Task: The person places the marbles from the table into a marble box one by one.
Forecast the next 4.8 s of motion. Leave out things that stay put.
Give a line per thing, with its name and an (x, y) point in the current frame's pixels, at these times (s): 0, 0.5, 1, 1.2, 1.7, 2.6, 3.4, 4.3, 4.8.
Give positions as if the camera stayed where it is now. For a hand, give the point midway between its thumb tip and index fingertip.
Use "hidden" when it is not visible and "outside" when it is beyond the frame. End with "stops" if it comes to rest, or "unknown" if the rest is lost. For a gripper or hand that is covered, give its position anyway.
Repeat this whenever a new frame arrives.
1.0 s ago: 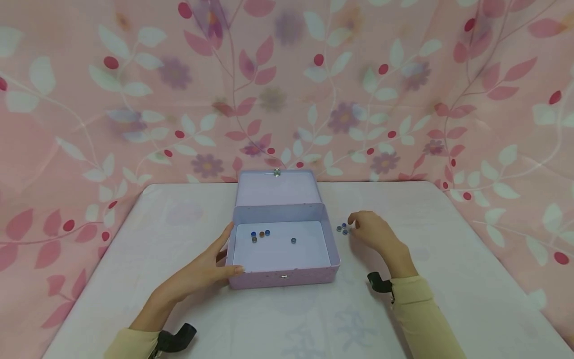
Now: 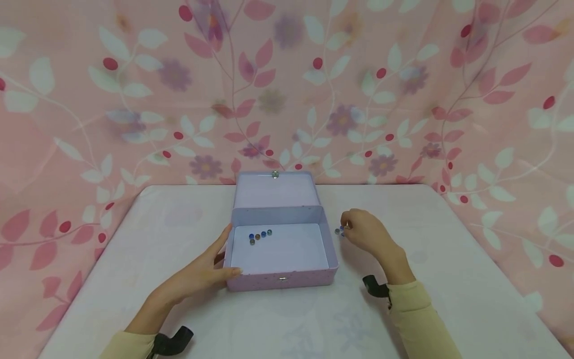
gray-green glass marble: (345, 227) (329, 226) (311, 236) (307, 243) (305, 250) (268, 237) stops
right hand: (343, 230) (328, 228) (309, 240) (305, 246) (302, 252) (309, 241) (342, 219) (360, 223) (363, 231)

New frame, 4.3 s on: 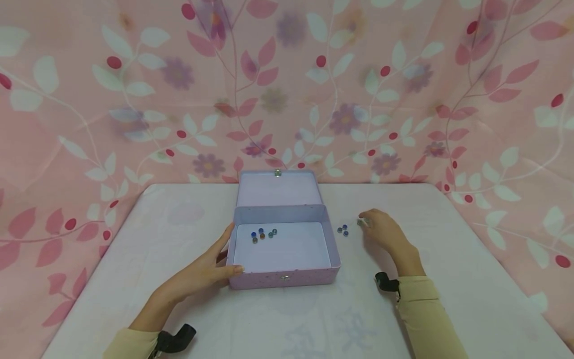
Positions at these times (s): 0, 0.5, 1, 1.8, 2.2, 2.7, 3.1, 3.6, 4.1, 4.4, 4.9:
green glass marble: (366, 219) (366, 225) (363, 221) (350, 218) (339, 217) (320, 229) (310, 241) (260, 239) stops
right hand: (363, 222) (365, 230) (363, 226) (348, 218) (337, 219) (319, 232) (308, 245) (306, 250) (309, 241) (317, 229) (343, 227)

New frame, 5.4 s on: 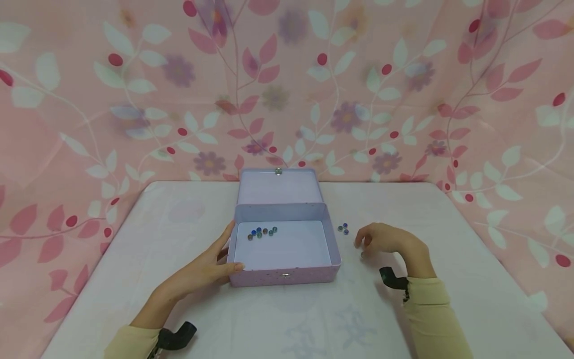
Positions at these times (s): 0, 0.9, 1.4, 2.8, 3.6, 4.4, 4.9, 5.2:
green glass marble: (364, 253) (359, 250) (352, 236) (309, 244) (308, 249) (280, 233) stops
right hand: (360, 253) (365, 255) (352, 240) (307, 248) (305, 247) (325, 218) (343, 224) (345, 229)

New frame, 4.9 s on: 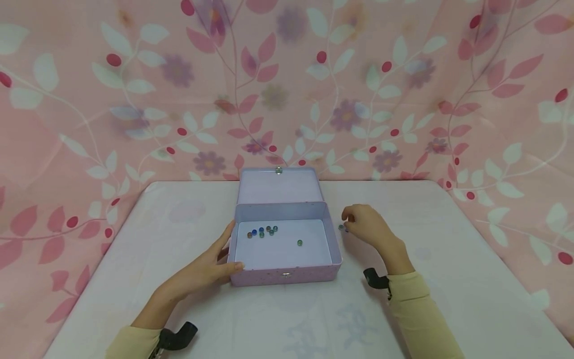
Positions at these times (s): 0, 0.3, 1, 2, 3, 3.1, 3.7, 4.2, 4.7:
blue-gray glass marble: hidden (346, 229) (343, 229) (338, 218) (308, 230) (305, 235) (304, 246) stops
right hand: (343, 223) (346, 228) (344, 232) (336, 218) (305, 233) (303, 236) (300, 250) (306, 253) (302, 249)

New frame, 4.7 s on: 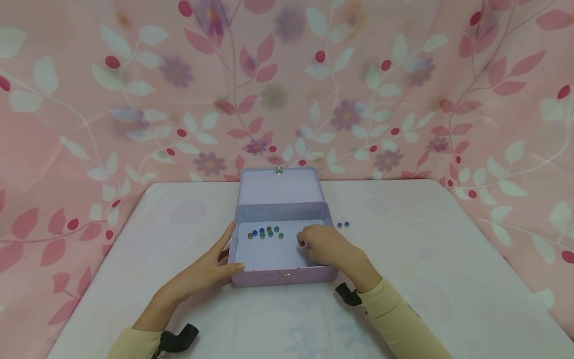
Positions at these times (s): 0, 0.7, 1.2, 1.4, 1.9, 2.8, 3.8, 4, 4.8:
dark blue glass marble: (346, 224) (346, 224) hidden hidden hidden hidden (346, 224) (346, 222) (331, 209)
right hand: (302, 249) (303, 241) (308, 233) (311, 229) (321, 220) (342, 219) (346, 226) (346, 222) (328, 210)

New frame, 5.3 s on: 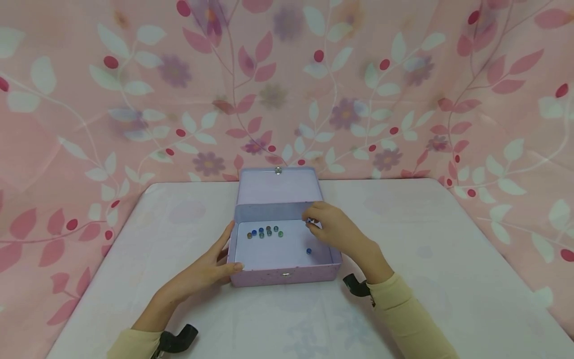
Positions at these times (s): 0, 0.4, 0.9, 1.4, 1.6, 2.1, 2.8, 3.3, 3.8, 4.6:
dark blue glass marble: (306, 221) (301, 233) (300, 242) (303, 244) (304, 245) (293, 243) stops
right hand: (305, 225) (298, 236) (297, 247) (302, 249) (302, 248) (301, 238) (319, 217) (333, 209) (334, 219) (336, 228)

